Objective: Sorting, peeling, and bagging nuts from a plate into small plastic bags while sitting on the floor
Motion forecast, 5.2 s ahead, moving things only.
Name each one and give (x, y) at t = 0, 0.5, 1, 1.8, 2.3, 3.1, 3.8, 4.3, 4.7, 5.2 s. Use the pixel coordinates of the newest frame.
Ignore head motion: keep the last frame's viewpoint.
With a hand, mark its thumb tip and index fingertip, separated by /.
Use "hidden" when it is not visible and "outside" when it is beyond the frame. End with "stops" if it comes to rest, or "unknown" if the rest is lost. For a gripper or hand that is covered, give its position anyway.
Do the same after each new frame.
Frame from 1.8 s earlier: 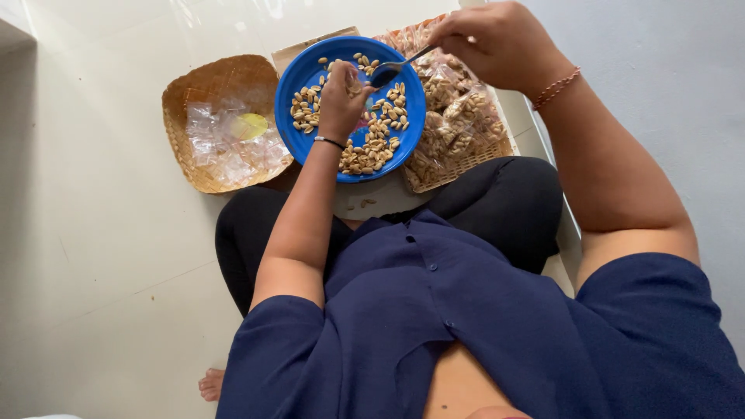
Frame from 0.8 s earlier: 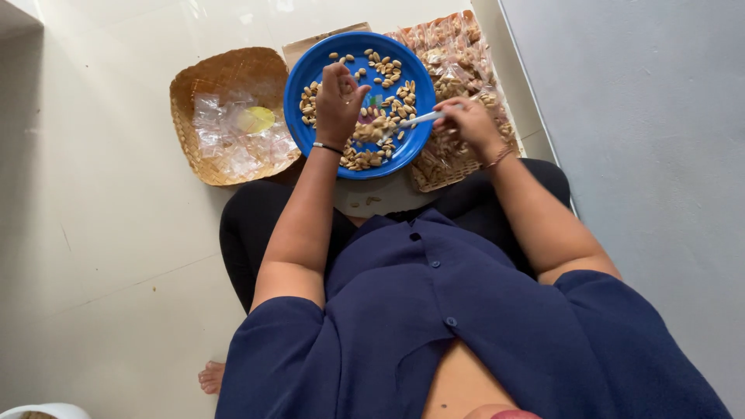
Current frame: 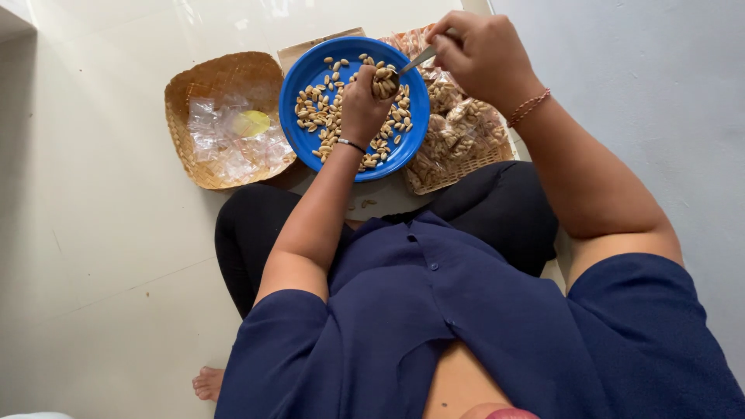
metal spoon with white handle: (414, 62) (414, 59) (412, 63) (462, 89) (475, 86) (496, 81) (415, 79) (384, 121) (385, 128) (449, 64)
small clear plastic bag: (378, 86) (375, 83) (376, 82) (361, 74) (380, 72) (385, 79) (341, 89) (327, 88) (327, 85) (360, 91)
left hand: (396, 89)/(379, 80) (386, 90)/(377, 81) (397, 84)/(380, 74) (376, 84)/(379, 52) (392, 83)/(392, 85) (413, 87)/(406, 84) (366, 86)/(352, 90) (353, 79)/(340, 80) (350, 76)/(337, 79) (375, 89)/(366, 90)
right hand: (438, 36)/(433, 40) (443, 36)/(435, 36) (446, 35)/(439, 40) (370, 80)/(373, 80) (389, 68)/(389, 69) (396, 84)/(389, 88) (429, 28)/(415, 18) (408, 87)/(400, 74) (416, 93)/(399, 109) (499, 21)/(481, 44)

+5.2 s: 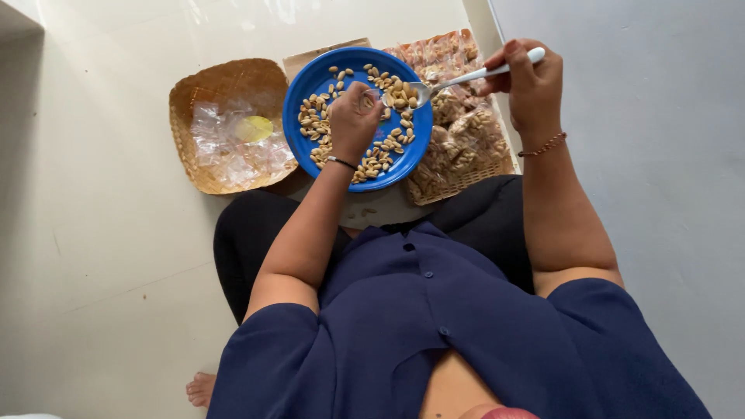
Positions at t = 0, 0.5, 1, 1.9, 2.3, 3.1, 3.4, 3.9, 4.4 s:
metal spoon with white handle: (456, 80) (434, 78) (446, 79) (406, 139) hidden hidden hidden hidden (418, 140)
small clear plastic bag: (367, 102) (395, 100) (386, 103) (368, 115) (390, 130) (382, 134) (382, 131) (391, 129) (425, 112)
left hand: (382, 101)/(373, 101) (398, 103)/(393, 104) (401, 104)/(392, 106) (395, 123)/(386, 108) (400, 144)/(400, 124) (399, 149)/(392, 112) (393, 136)/(393, 120) (402, 138)/(399, 118) (389, 129)/(384, 111)
right hand: (508, 41)/(489, 62) (439, 49)/(450, 68) (482, 41)/(470, 61) (430, 146)/(426, 135) (389, 140)/(385, 134) (385, 135)/(388, 131) (386, 131)/(382, 123) (396, 131)/(402, 129) (434, 105)/(440, 106)

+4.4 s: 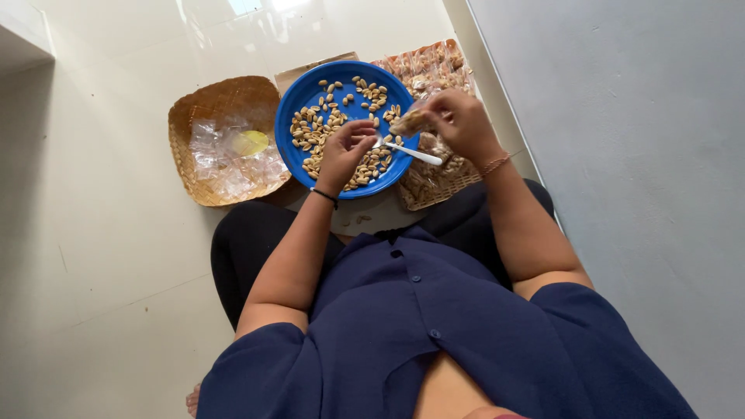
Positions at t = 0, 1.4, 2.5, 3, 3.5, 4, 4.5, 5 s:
small clear plastic bag: (411, 121) (459, 134) hidden hidden hidden hidden hidden hidden
small clear plastic bag: hidden hidden (255, 91) (291, 91) (336, 110) (370, 135) (372, 132) (368, 141)
left hand: (379, 139)/(373, 122) (265, 176)/(253, 166) (242, 107)/(231, 90) (282, 100)/(273, 102) (335, 101)/(319, 93) (365, 127)/(348, 118) (368, 145)/(371, 142) (365, 150)/(364, 142)
right hand: (419, 114)/(425, 114) (472, 140)/(473, 135) unknown

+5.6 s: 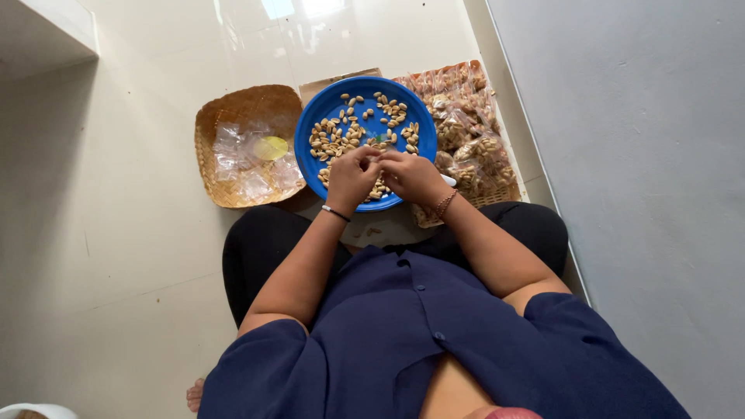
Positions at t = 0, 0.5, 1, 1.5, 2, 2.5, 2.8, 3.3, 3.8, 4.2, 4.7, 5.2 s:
metal spoon with white handle: (447, 179) (447, 179) (447, 179) (411, 164) (426, 140) (375, 97) (377, 120) (448, 118) (404, 163) (430, 127) (436, 93) (412, 107)
small clear plastic bag: (378, 157) (383, 154) (382, 163) (342, 148) (345, 151) (340, 147) (350, 152) (354, 157) (371, 155) (350, 129) (374, 115) (386, 125)
left hand: (375, 161)/(380, 151) (385, 168)/(384, 132) (386, 164)/(386, 153) (356, 141)/(347, 146) (360, 143)/(350, 148) (357, 141)/(349, 147) (370, 147)/(361, 153) (371, 155)/(362, 160) (391, 151)/(381, 157) (368, 121)/(356, 130) (380, 118)/(378, 123) (401, 123)/(390, 126)
right hand: (382, 172)/(376, 170) (392, 157)/(385, 155) (386, 171)/(381, 169) (435, 186)/(439, 171) (458, 129)/(450, 126) (407, 94)/(395, 91) (404, 109)/(394, 111) (485, 112)/(478, 113) (433, 150)/(421, 150) (476, 115)/(464, 116) (492, 58)/(474, 71) (422, 84)/(426, 85)

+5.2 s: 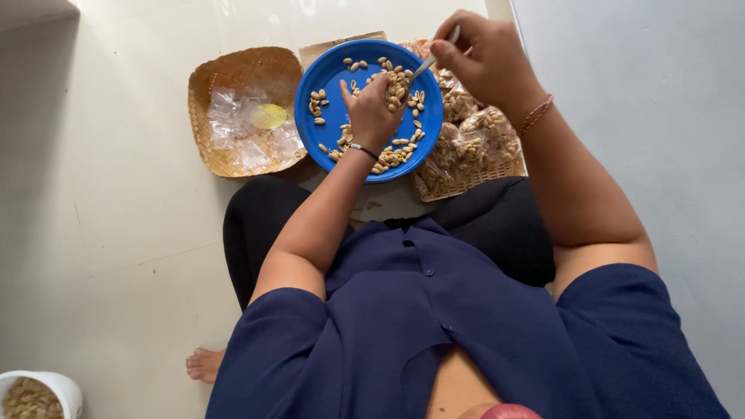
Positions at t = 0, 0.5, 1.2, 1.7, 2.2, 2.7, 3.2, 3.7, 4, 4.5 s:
metal spoon with white handle: (423, 66) (412, 80) (417, 61) (418, 66) (445, 63) (421, 124) (457, 75) (419, 67) (408, 63) (417, 64)
small clear plastic bag: (390, 93) (397, 100) (389, 91) (384, 93) (346, 120) (373, 115) (368, 89) (384, 93) (385, 92) (382, 87)
left hand: (405, 92)/(394, 95) (415, 102)/(399, 98) (410, 93)/(392, 87) (401, 90)/(392, 88) (360, 106)/(353, 113) (390, 109)/(377, 116) (388, 87)/(373, 88) (400, 91)/(385, 93) (400, 93)/(386, 90) (390, 91)/(386, 85)
right hand: (432, 44)/(436, 46) (409, 61)/(421, 59) (429, 34)/(436, 35) (430, 42)/(436, 43) (480, 61)/(473, 59) (444, 108)/(435, 112) (506, 56)/(491, 63) (448, 31)/(441, 42) (419, 32)/(425, 41) (437, 34)/(434, 40)

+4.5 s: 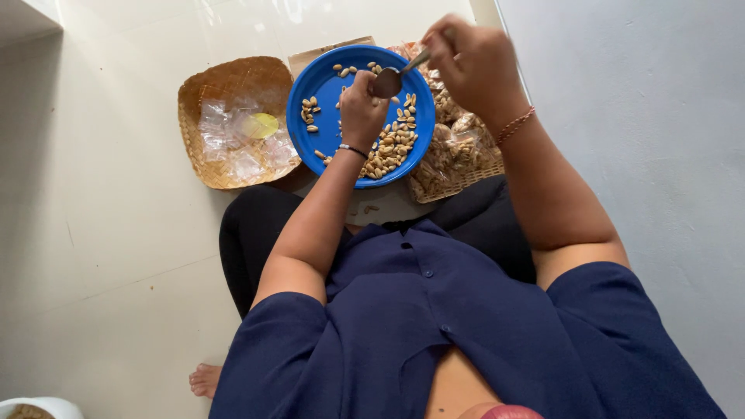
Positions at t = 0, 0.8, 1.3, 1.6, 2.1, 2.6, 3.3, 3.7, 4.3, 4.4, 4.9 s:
metal spoon with white handle: (410, 66) (400, 136) stops
small clear plastic bag: (374, 91) (370, 109) (392, 90) (389, 92) (397, 91) (401, 94) (422, 87) (451, 92) (450, 100) (454, 98) (449, 94)
left hand: (382, 94)/(378, 89) (334, 74)/(396, 56) (396, 104)/(402, 62) (395, 105)/(387, 94) (406, 110)/(403, 91) (414, 101)/(410, 93) (422, 92)/(421, 90) (341, 84)/(336, 77) (244, 106)/(239, 100) (265, 121)/(252, 109) (278, 147)/(280, 147)
right hand: (428, 36)/(425, 42) (427, 138)/(428, 140) (393, 100)/(401, 96) (400, 93)/(406, 81) (408, 95)/(409, 90) (412, 101)/(424, 96) (427, 86)/(440, 87) (467, 81)/(475, 89) (462, 96)/(465, 96) (467, 93)/(470, 91) (463, 94)/(463, 94)

